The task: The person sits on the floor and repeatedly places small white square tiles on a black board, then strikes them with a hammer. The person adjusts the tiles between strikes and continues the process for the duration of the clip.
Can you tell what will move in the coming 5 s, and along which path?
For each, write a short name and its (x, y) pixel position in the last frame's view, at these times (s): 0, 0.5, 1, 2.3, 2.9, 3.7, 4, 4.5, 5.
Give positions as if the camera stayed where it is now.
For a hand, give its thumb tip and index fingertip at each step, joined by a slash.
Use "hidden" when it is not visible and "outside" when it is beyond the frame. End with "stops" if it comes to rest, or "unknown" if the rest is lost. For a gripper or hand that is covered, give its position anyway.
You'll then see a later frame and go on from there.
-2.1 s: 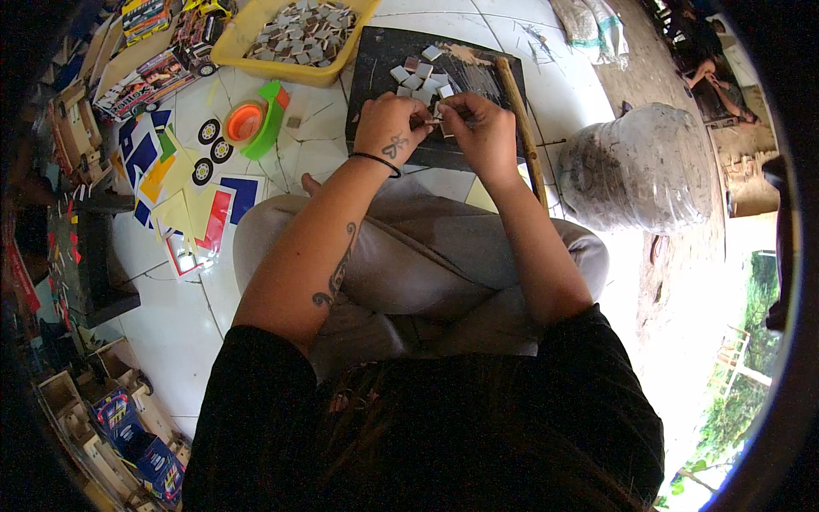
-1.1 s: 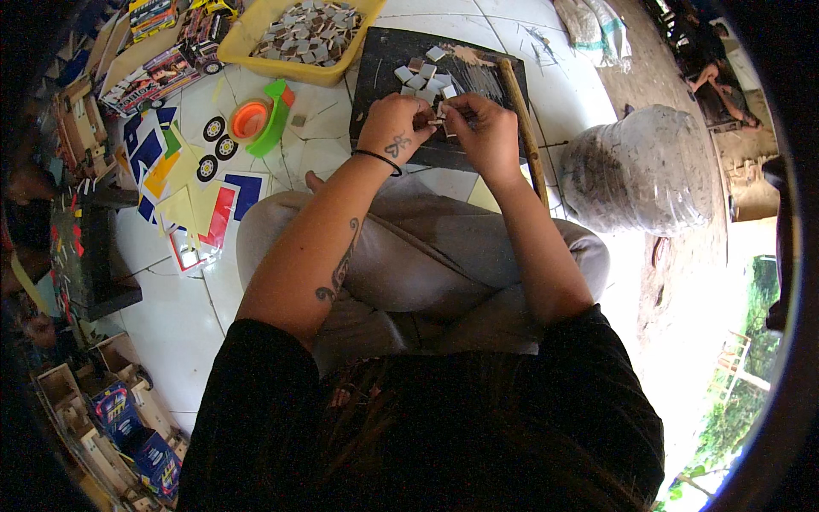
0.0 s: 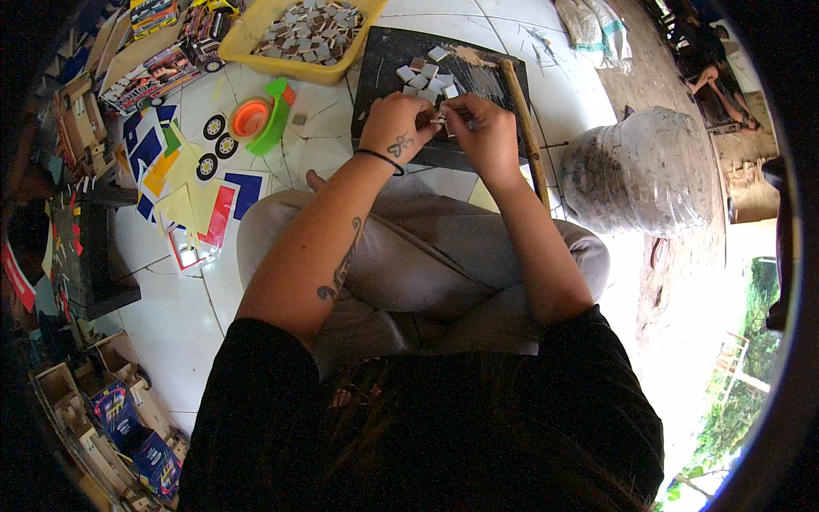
wooden-handled hammer: (526, 116) (525, 118) (522, 162) (514, 194) (539, 183) (541, 107) (536, 86) stops
small white square tile: (436, 120) (436, 117) (438, 116) (438, 114) (437, 116) (340, 39) hidden hidden hidden
small white square tile: hidden hidden hidden hidden hidden hidden hidden (390, 88) (403, 98)
left hand: (434, 124)/(430, 117) (440, 120)/(437, 117) (438, 119)/(434, 116) (440, 116)/(433, 114) (439, 115)/(433, 112) (379, 48)/(338, 29) (412, 100)/(397, 86) (393, 91)/(389, 75) (337, 69)/(333, 69)
right hand: (449, 111)/(449, 104) (522, 170)/(541, 142) (542, 262)/(556, 217) (531, 259)/(538, 210) (533, 255)/(539, 208) (522, 149)/(533, 118) (484, 105)/(486, 104) (484, 105)/(489, 105) (507, 114)/(505, 110)

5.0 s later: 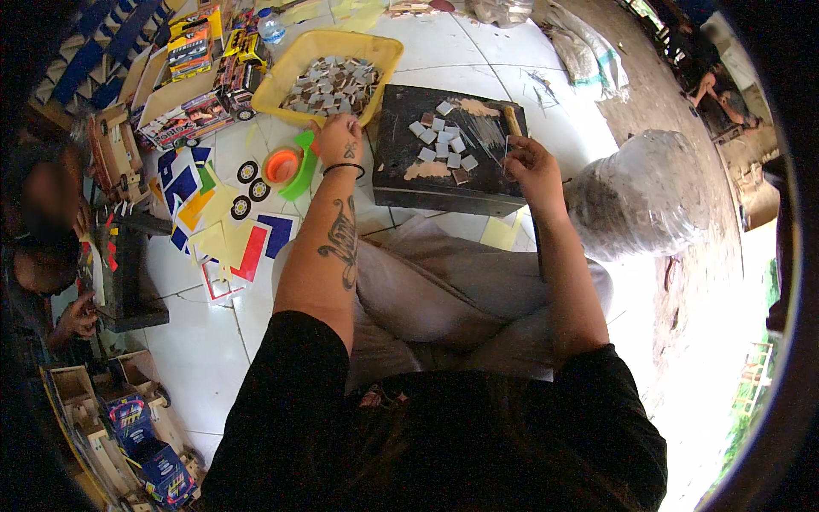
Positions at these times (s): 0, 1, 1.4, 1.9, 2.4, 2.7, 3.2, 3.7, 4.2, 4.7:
wooden-handled hammer: (517, 133) (517, 133) (517, 133) (517, 133) (517, 133) (521, 160) (505, 200) (504, 210) (503, 211) (523, 158)
yellow plastic tub of tiles: (328, 79) (319, 102) stops
small white square tile: (417, 150) (443, 170) (448, 170) (450, 171) (450, 167) (449, 165) (450, 163) (450, 164) (451, 162) (394, 120)
left hand: (358, 123)/(354, 123) (443, 175)/(440, 165) (447, 177)/(442, 170) (448, 175)/(439, 169) (452, 169)/(446, 164) (453, 166)/(446, 164) (453, 165)/(446, 164) (452, 167)/(445, 166) (451, 166)/(445, 164) (395, 114)/(380, 104)
right hand: (507, 159)/(505, 156) (466, 159)/(469, 158) (458, 161)/(462, 160) (460, 163)/(462, 160) (462, 165)/(468, 145) (519, 196)/(537, 166) (542, 279)/(548, 235) (539, 281)/(543, 239) (537, 280)/(540, 238) (532, 203)/(541, 175)

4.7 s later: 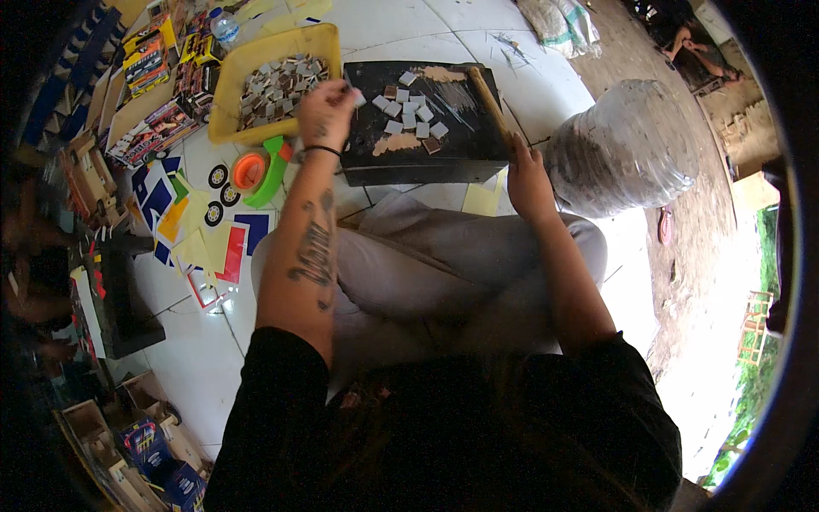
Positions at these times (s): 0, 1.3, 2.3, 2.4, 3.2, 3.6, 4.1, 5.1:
wooden-handled hammer: (495, 118) (491, 122) (491, 122) (491, 122) (491, 122) (497, 121) (486, 147) (497, 124)
small white square tile: hidden (421, 138) (414, 145) (414, 145) (412, 134) (415, 138) (414, 136) (401, 108)
left hand: (357, 91)/(341, 84) (423, 142)/(419, 136) (413, 148)/(409, 141) (412, 147)/(409, 140) (414, 140)/(409, 132) (417, 136)/(411, 135) (416, 135)/(411, 135) (400, 106)/(407, 112)
right hand: (512, 165)/(517, 135) (437, 124)/(438, 124) (419, 131)/(423, 128) (419, 130)/(423, 127) (414, 128)/(419, 123) (500, 161)/(514, 125) (533, 234)/(533, 196) (510, 169)/(517, 139)

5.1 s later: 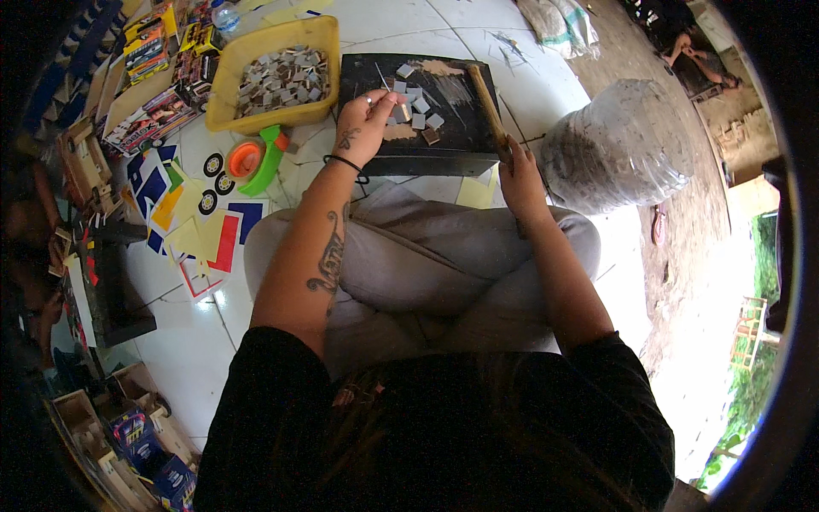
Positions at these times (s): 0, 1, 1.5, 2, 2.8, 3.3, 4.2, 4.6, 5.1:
wooden-handled hammer: (493, 118) (487, 98) stops
small white square tile: (398, 99) (438, 129) (443, 128) (442, 131) (446, 131) (437, 124) (409, 133) stops
thin metal pin: (383, 79) (445, 120) (448, 120) (447, 121) (452, 121) (441, 119) hidden hidden hidden
left hand: (397, 97)/(403, 103) (438, 127)/(442, 138) (444, 129)/(448, 142) (443, 133)/(440, 137) (444, 135)/(443, 141) (439, 128)/(441, 137) (407, 138)/(403, 132) stops
right hand: (505, 163)/(512, 133) (456, 107)/(451, 113) (457, 111)/(459, 119) (454, 111)/(458, 122) (458, 109)/(452, 123) (452, 114)/(449, 119) (424, 114)/(430, 111) (417, 117)/(422, 115) (414, 118)/(417, 113)

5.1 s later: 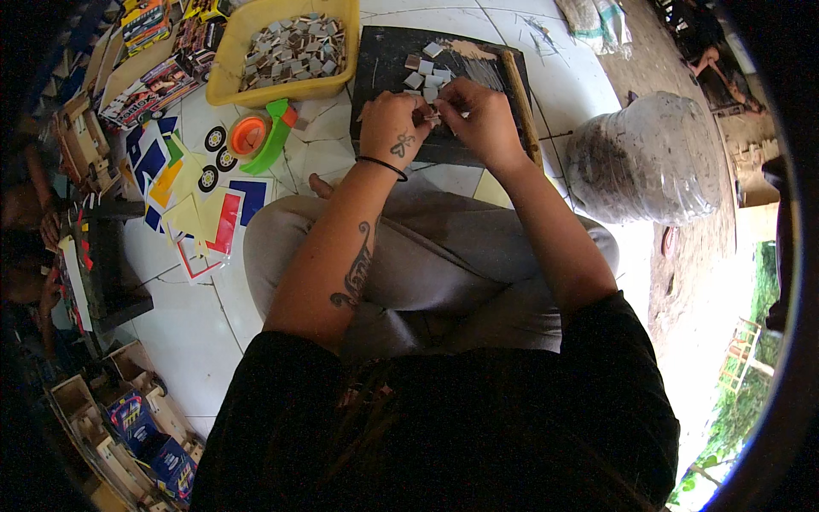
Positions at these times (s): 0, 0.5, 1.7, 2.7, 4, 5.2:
wooden-handled hammer: (523, 106) (523, 106) (523, 106) (518, 154) (532, 117) (528, 77)
small white square tile: (433, 115) (431, 119) (435, 118) (437, 113) (455, 112) (466, 108)
left hand: (431, 124)/(427, 117) (426, 122)/(421, 107) (434, 122)/(429, 115) (439, 113)/(431, 113) (458, 117)/(455, 113) (469, 115)/(467, 122)
right hand: (440, 103)/(444, 98) (464, 97)/(467, 94) (442, 106)/(447, 101) (546, 254)/(553, 213) (512, 127)/(529, 100) (477, 100)/(473, 100)

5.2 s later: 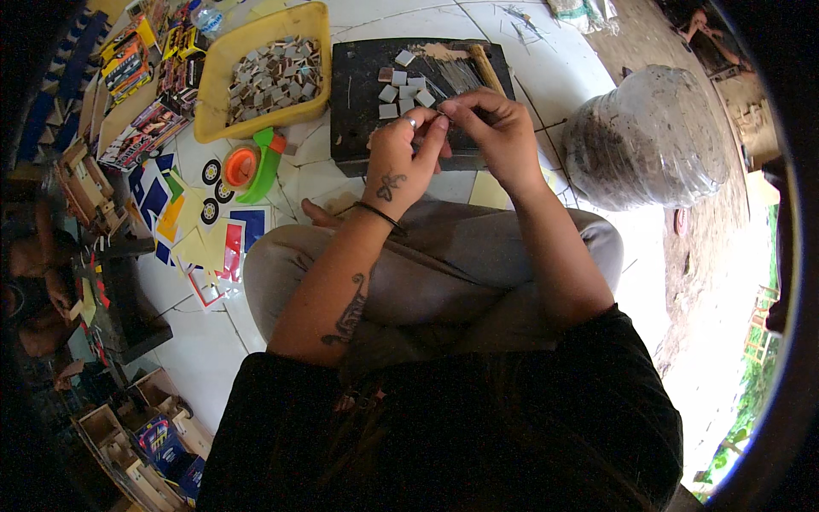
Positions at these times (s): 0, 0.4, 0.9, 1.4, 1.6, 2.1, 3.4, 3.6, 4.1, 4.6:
thin metal pin: (443, 111) (450, 109) (453, 110) (454, 109) (455, 108) (454, 113) (458, 114) (457, 115) (460, 116) hidden
right hand: (448, 107)/(446, 108) (455, 105)/(450, 114) (464, 104)/(454, 119) (464, 102)/(458, 104) (468, 100)/(463, 103) (459, 104)/(458, 108) (467, 104)/(463, 111) (467, 105)/(461, 114) (470, 102)/(459, 118) (460, 102)/(453, 106)

